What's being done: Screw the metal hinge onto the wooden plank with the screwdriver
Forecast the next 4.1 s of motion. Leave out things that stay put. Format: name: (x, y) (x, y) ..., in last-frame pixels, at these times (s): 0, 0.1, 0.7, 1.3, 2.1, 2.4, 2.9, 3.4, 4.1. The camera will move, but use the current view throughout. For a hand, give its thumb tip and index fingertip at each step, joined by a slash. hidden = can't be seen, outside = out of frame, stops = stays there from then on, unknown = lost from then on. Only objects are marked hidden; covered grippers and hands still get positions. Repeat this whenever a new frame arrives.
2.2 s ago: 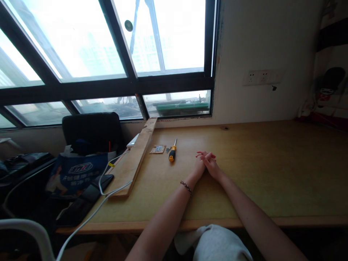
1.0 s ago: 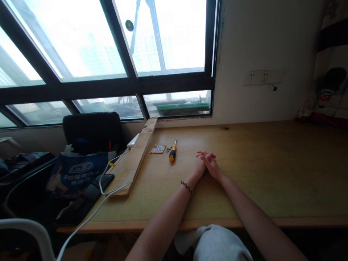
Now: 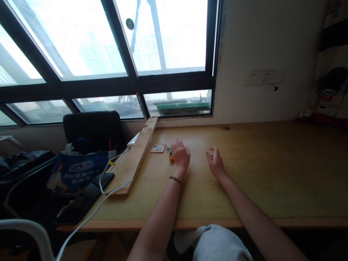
yellow and black screwdriver: (172, 154) (172, 154) (177, 145) (212, 150) (234, 150) (236, 151) (238, 152) (238, 153) (236, 149)
left hand: (186, 148)/(184, 142) (177, 149)/(171, 146) (180, 147)/(176, 149) (212, 157)/(214, 159) (209, 158)/(208, 160) (210, 159)/(207, 161) (212, 159)/(206, 167) stops
right hand: (208, 153)/(210, 147) (206, 154)/(208, 148) (206, 154)/(207, 150) (213, 149)/(209, 152) (233, 151)/(237, 154) (234, 153)/(240, 155) (236, 154)/(241, 156) (236, 155)/(241, 156) (233, 151)/(239, 149)

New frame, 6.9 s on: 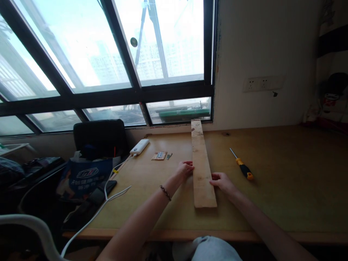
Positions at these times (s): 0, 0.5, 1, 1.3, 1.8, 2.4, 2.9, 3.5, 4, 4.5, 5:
small dark screws: hidden hidden hidden hidden hidden hidden (191, 158) (201, 164) (225, 158) stops
left hand: (194, 169)/(194, 163) (196, 168)/(196, 164) (170, 157)/(168, 155) (172, 157)/(171, 156) (172, 158)/(169, 157) (171, 159)/(171, 160) (191, 159)/(191, 161) (200, 167)/(201, 166) (168, 157)/(166, 156) (168, 157)/(167, 158) (168, 158)/(166, 159)
right hand: (209, 182)/(206, 177) (209, 182)/(207, 180) (217, 155)/(216, 158) (218, 155)/(217, 159) (219, 155)/(217, 159) (218, 155)/(217, 159) (207, 160)/(205, 161) (201, 165)/(199, 164) (225, 158)/(225, 158) (224, 160)/(225, 161) (227, 159)/(228, 161)

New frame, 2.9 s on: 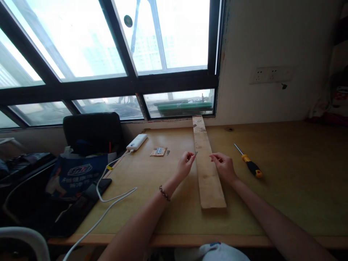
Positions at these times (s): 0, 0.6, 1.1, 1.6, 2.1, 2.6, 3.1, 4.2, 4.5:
small dark screws: (195, 154) (207, 160) (230, 154) (229, 156) (232, 156) (231, 154) (234, 158) hidden hidden
small dark screws: (168, 152) (168, 152) (168, 152) (168, 152) (168, 153) (170, 153) (191, 151) (228, 157) (229, 157)
left hand: (194, 155)/(194, 157) (205, 164)/(205, 163) (168, 153)/(165, 152) (168, 153)/(167, 154) (168, 154)/(166, 155) (168, 155)/(166, 157) (190, 154)/(190, 157) (196, 160)/(197, 158) (196, 160)/(197, 158)
right hand: (212, 156)/(209, 157) (206, 162)/(204, 161) (230, 154)/(229, 154) (229, 156)/(230, 157) (232, 155)/(232, 157) (231, 155)/(232, 153) (214, 156)/(212, 156) (227, 159)/(228, 159) (229, 158)/(231, 158)

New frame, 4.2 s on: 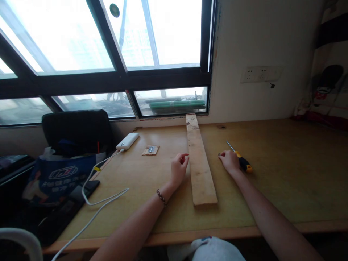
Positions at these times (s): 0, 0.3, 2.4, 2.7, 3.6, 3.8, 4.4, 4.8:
metal hinge: (152, 149) (152, 149) (152, 149) (152, 149) (152, 149) (152, 149) (159, 147) (175, 143)
small thin wooden piece: (150, 151) (150, 151) (150, 151) (150, 151) (150, 151) (150, 151) (158, 145) (167, 138)
left hand: (188, 158)/(189, 156) (188, 158)/(189, 156) (186, 155)/(179, 166) (187, 155)/(180, 167) (166, 148)/(166, 153) (156, 149)/(144, 146) (164, 149)/(157, 147) (178, 151)/(174, 144)

